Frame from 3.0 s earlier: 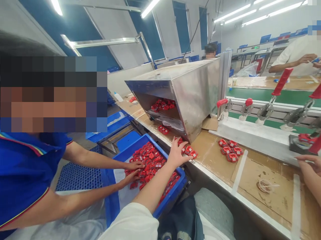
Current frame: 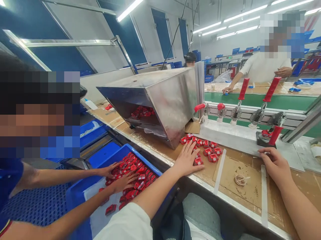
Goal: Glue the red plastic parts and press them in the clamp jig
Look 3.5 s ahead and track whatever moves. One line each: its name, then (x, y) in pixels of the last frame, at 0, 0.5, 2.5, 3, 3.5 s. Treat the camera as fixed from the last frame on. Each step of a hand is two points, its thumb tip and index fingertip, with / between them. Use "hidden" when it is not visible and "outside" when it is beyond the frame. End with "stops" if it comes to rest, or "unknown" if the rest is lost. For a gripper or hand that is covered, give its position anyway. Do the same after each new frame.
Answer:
bunch of red plastic casings: (196, 158) (198, 151) (203, 150) stops
left hand: (204, 168)/(200, 151) (205, 158)/(203, 151) unknown
right hand: (261, 153)/(259, 153) (245, 174)/(259, 180) unknown

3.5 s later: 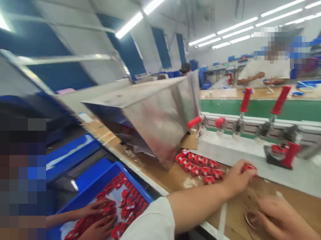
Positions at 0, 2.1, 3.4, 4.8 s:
red plastic casing: (249, 168) (246, 170) (260, 179) (257, 180)
thin glue stick: (253, 219) (244, 211) (270, 178) (269, 178)
left hand: (258, 172)/(256, 170) (268, 185)/(263, 174) (268, 189)/(266, 179) (266, 189)/(261, 179)
right hand: (253, 216)/(266, 228) (255, 213)/(274, 231) (277, 176)/(287, 197) (277, 178)/(290, 197)

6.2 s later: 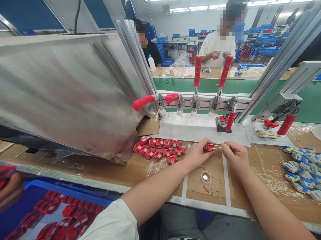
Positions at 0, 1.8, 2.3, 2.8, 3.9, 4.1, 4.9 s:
red plastic casing: (209, 147) hidden (206, 140) (207, 142) (219, 141) (223, 145) (230, 136)
thin glue stick: (217, 148) hidden (208, 174) stops
red-handled toggle clamp on black base: (230, 121) (230, 121) (230, 121) (230, 121) (230, 121) (230, 121) (246, 111)

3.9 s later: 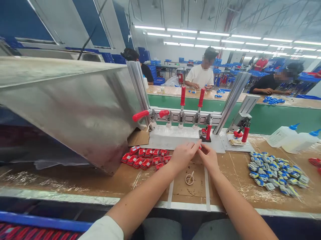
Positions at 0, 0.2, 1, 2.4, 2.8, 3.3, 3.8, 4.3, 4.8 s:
red plastic casing: (199, 147) (202, 150) (208, 143) (204, 132) stops
red plastic casing: hidden hidden hidden hidden (169, 158) (174, 155) (177, 157) (182, 156) (190, 156)
red-handled toggle clamp on black base: (209, 132) (209, 132) (216, 124) (208, 131) stops
left hand: (194, 152)/(200, 142) (203, 154)/(205, 147) (209, 149)/(209, 143) (204, 136)/(204, 129) (170, 162)/(169, 157) (175, 160)/(174, 155) (180, 162)/(181, 157) (185, 162)/(186, 152) (192, 154)/(192, 148)
right hand: (196, 147)/(196, 144) (204, 148)/(203, 146) (219, 127)/(218, 126) (206, 139)/(202, 140) (239, 137)/(237, 137) (246, 137)/(252, 136) (253, 142)/(260, 139) (238, 146)/(238, 146) (191, 175)/(200, 179)

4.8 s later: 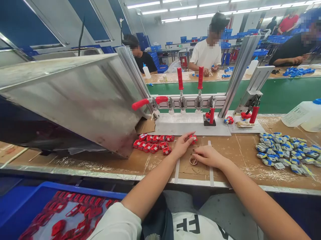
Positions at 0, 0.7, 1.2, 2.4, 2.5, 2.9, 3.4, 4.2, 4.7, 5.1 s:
red plastic casing: (193, 139) (196, 142) (196, 141) (196, 140) (196, 141) (195, 140) (195, 140) (193, 137) (194, 138) (212, 155)
thin glue stick: (195, 159) (203, 138) (203, 140) (201, 139) (201, 139) (201, 142) (201, 143) (194, 158) (194, 158) hidden
white and blue insert: hidden hidden hidden hidden hidden hidden hidden (262, 132) (247, 144) (231, 157)
left hand: (195, 138)/(195, 133) (196, 139)/(198, 136) (195, 140)/(197, 135) (195, 140)/(197, 134) (195, 140)/(198, 134) (195, 140)/(198, 134) (195, 139)/(197, 134) (193, 135)/(194, 131) (193, 136)/(193, 129) (212, 159)/(210, 145)
right hand: (193, 156)/(202, 160) (207, 134)/(212, 143) (207, 137)/(211, 145) (205, 135)/(208, 145) (204, 135)/(208, 145) (203, 137)/(208, 145) (204, 142)/(209, 150) (260, 135)/(261, 134) (254, 141)/(244, 140) (230, 162)/(227, 153)

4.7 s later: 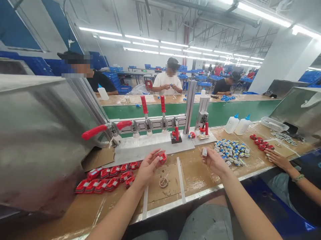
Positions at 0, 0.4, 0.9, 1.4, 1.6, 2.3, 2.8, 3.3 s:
red plastic casing: (162, 159) (179, 169) (184, 171) (198, 160) (202, 153) (204, 134) (200, 129) (202, 129)
white and blue insert: (205, 153) (193, 166) (192, 171) hidden hidden hidden hidden hidden
red-handled upright press clamp: (207, 129) (207, 129) (207, 129) (207, 129) (207, 129) (214, 119) (213, 121) (210, 126)
left hand: (161, 156)/(161, 150) (179, 173)/(176, 161) (187, 179)/(181, 168) (197, 165)/(202, 156) (202, 158)/(203, 153) (205, 138)/(203, 135) (204, 132)/(202, 131) (205, 132)/(203, 131)
right hand: (208, 149)/(203, 150) (193, 171)/(191, 164) (191, 175)/(190, 169) (199, 161)/(197, 154) (205, 154)/(203, 150) (214, 121)/(212, 119) (215, 121)/(212, 121) (211, 128)/(207, 131)

